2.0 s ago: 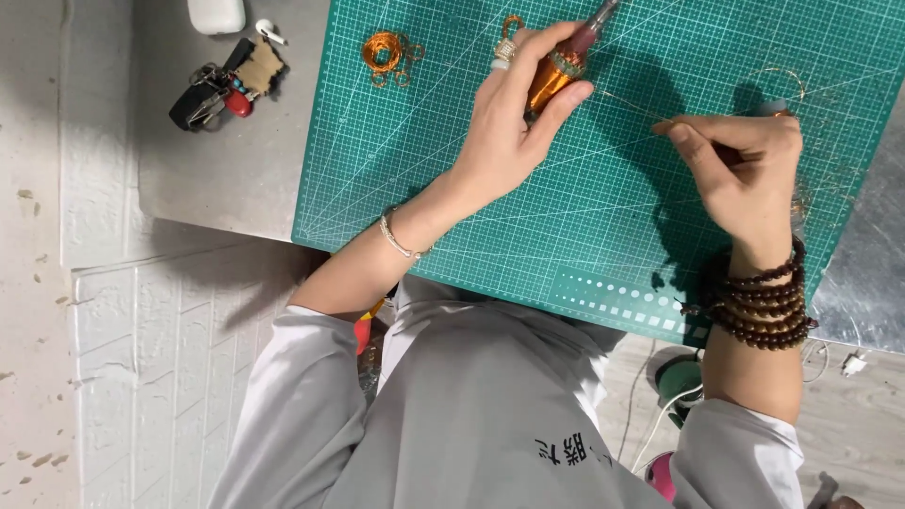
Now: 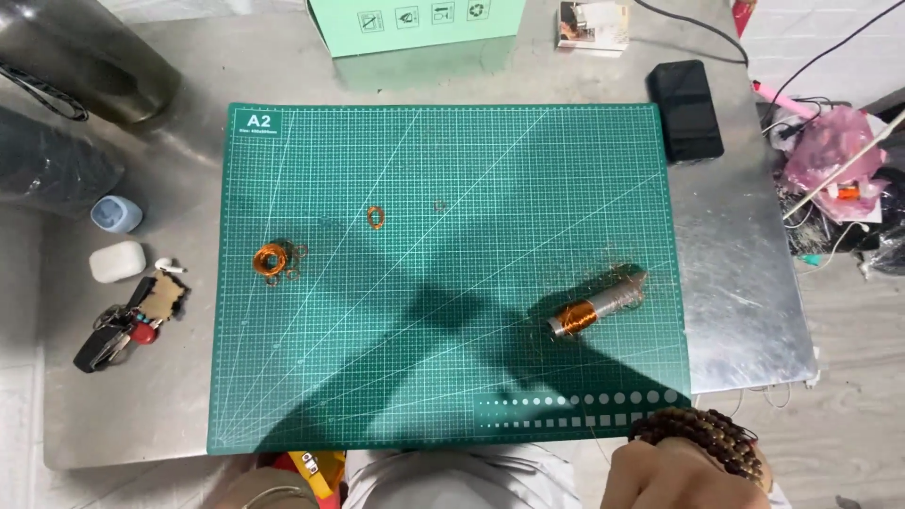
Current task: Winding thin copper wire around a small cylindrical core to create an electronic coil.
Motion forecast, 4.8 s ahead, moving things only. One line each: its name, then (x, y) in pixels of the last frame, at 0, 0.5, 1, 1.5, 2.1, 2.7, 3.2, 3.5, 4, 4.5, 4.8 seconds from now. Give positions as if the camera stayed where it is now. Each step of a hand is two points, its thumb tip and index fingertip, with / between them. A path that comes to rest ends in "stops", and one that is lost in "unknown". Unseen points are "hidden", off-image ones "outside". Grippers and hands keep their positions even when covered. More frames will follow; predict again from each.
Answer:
copper-wound core with metal shaft: hidden hidden (344, 408) (409, 250) (429, 249) (434, 242) (424, 233) (413, 228) (411, 227) (410, 236) (413, 244)

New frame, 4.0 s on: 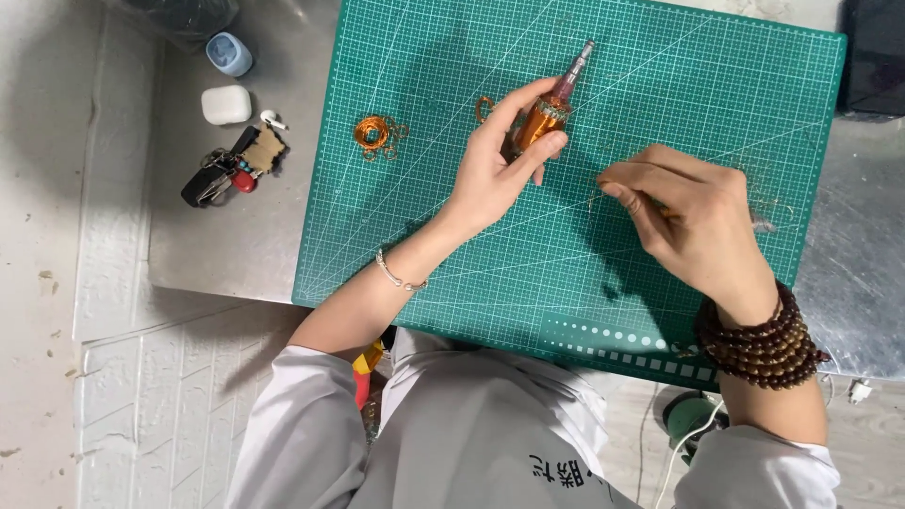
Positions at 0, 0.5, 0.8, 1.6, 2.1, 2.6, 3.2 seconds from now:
copper-wound core with metal shaft: (546, 117) (544, 126) (548, 135) (548, 140) (535, 138) (534, 134) (533, 127)
left hand: (561, 139)/(556, 84) (548, 131)/(565, 93) (548, 134)/(570, 104) (547, 135)/(571, 110) (534, 125)/(559, 106) (530, 126)/(554, 105) (531, 122)/(546, 95)
right hand: (606, 187)/(599, 183) (603, 192)/(596, 188) (617, 183)/(611, 180) (626, 163)/(623, 158) (629, 98)/(629, 113) (667, 79)/(653, 97) (577, 126)/(572, 115)

